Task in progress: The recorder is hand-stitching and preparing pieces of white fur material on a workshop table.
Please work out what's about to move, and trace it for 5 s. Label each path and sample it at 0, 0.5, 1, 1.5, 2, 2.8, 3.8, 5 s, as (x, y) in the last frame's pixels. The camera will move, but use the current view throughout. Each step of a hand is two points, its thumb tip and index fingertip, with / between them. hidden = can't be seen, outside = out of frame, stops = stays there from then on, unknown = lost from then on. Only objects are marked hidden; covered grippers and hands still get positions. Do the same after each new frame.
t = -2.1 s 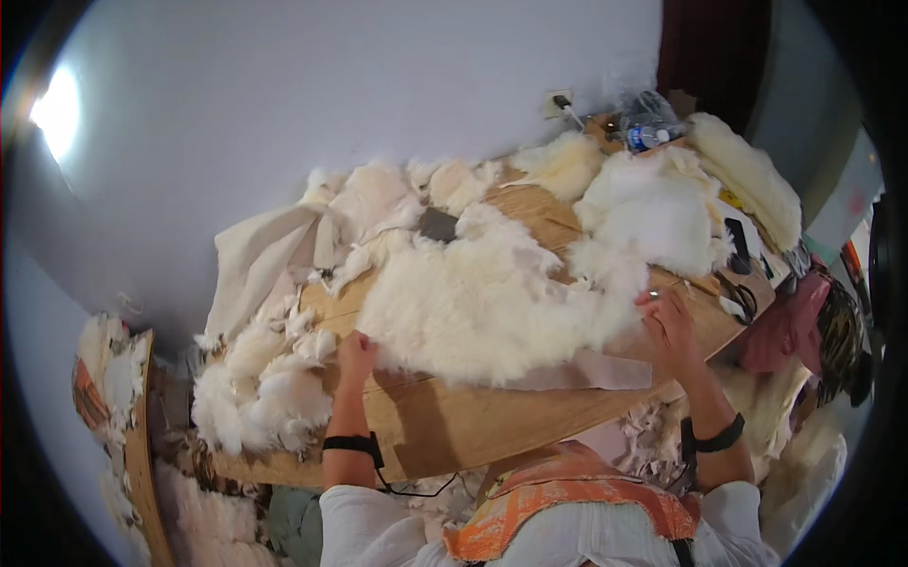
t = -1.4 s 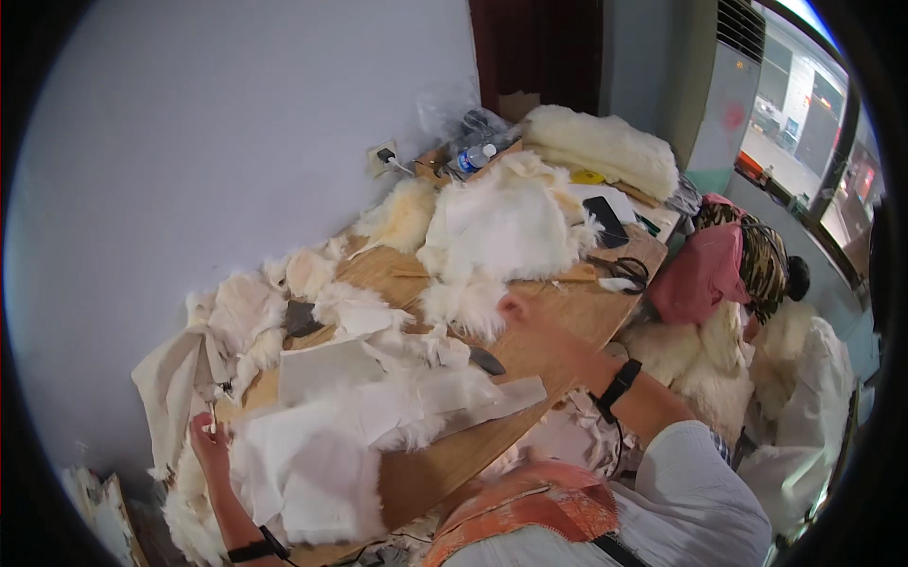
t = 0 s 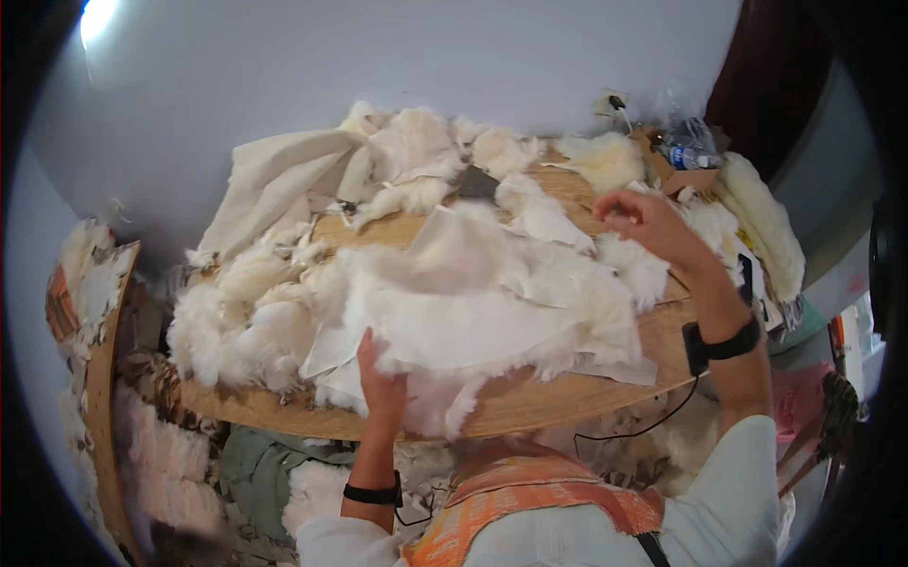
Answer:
cream tapered fur panel: (475, 298) (496, 294) (505, 288) (406, 251) (444, 333) (444, 333) (475, 306) hidden
left hand: (403, 369)/(378, 332) (385, 336)/(392, 321) (384, 280)/(395, 263) (232, 162)/(219, 177) (359, 277)/(353, 273) (377, 285)/(379, 260) (516, 398)/(507, 348) (580, 179)/(562, 161)
right hand: (609, 225)/(602, 215) (608, 316)/(606, 311) (618, 290)/(616, 282) (623, 260)/(607, 255) (594, 332)/(598, 323) (579, 341)/(580, 321) (619, 378)/(615, 370) (781, 285)/(779, 297)

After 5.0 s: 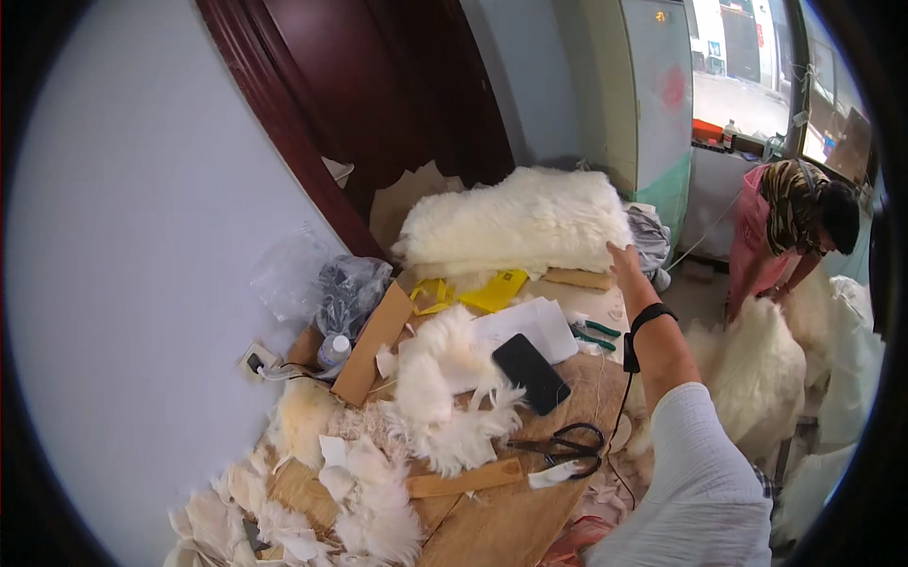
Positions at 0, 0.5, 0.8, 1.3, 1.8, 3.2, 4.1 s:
large folded white fur panel: (514, 220) (508, 213) (485, 128) outside outside outside outside
left hand: outside/(223, 558) outside/(225, 564) outside unknown
right hand: (604, 242)/(618, 246) (596, 185)/(592, 182) (503, 70)/(489, 62) unknown

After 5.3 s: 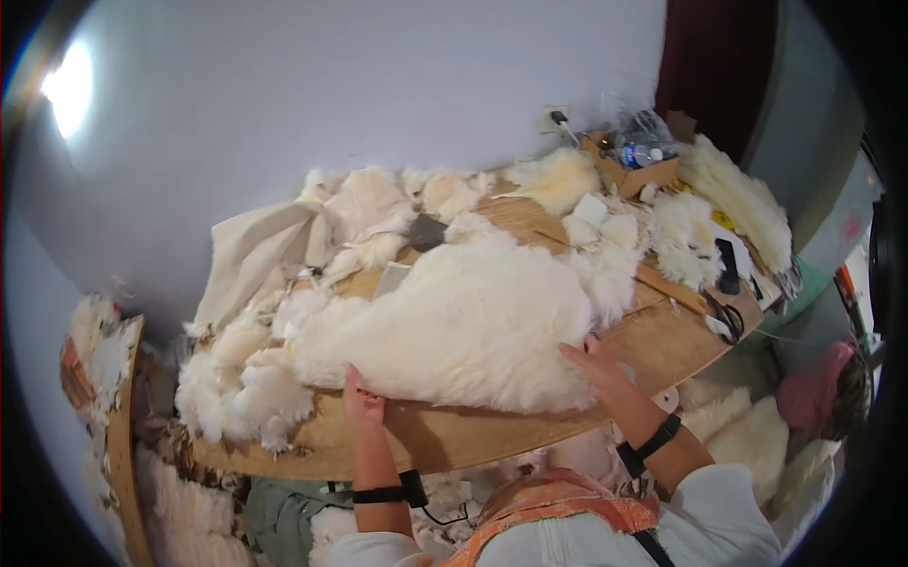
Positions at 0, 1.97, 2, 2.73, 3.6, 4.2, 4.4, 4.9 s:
large folded white fur panel: (454, 329) (599, 436) (599, 436) hidden hidden hidden hidden hidden
left hand: (347, 365)/(360, 362) (451, 440)/(447, 439) (455, 455)/(449, 456) (629, 555)/(622, 555) unknown
right hand: (561, 347)/(562, 338) (546, 531)/(551, 526) (545, 541)/(548, 537) outside outside outside outside outside

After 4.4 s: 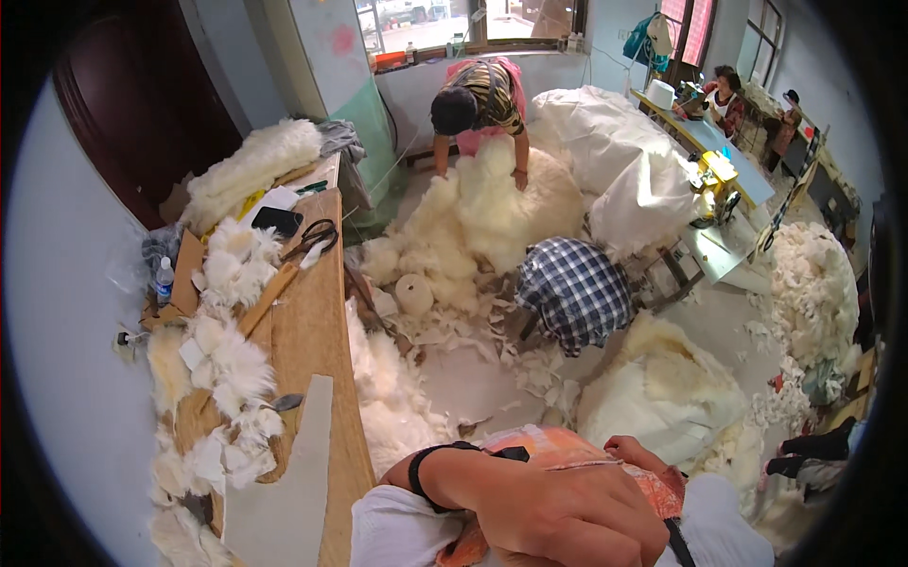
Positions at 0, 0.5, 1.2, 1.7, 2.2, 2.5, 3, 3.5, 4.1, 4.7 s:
left hand: outside outside/(638, 566) unknown

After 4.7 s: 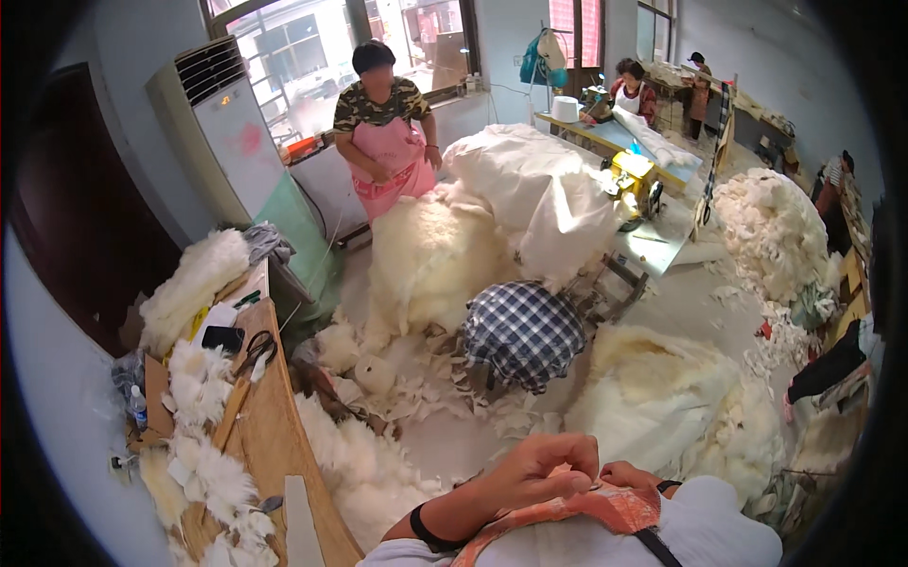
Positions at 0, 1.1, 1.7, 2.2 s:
left hand: (585, 480)/(581, 481) (570, 492)/(566, 493) (557, 494)/(558, 496) (388, 430)/(381, 421)

